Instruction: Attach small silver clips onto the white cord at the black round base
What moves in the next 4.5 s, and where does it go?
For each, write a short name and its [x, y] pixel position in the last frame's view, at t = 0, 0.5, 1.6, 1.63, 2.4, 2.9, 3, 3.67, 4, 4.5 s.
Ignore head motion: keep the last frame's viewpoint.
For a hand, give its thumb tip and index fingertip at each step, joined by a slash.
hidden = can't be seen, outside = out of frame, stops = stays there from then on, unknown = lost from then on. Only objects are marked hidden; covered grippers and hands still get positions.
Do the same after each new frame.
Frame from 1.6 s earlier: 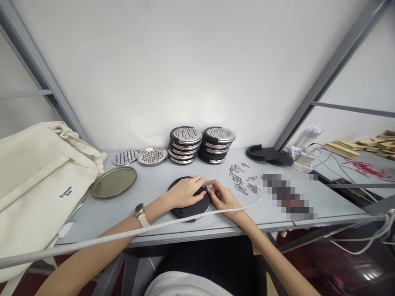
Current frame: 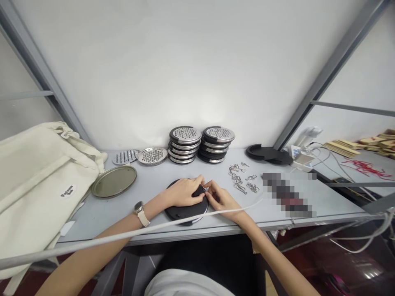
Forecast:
right hand: [207, 194]/[204, 191] [207, 193]/[204, 192] [208, 194]/[203, 189] [208, 194]/[203, 189] [211, 188]/[211, 186] [209, 189]/[208, 191] [209, 190]/[209, 193] [209, 191]/[203, 188] stops

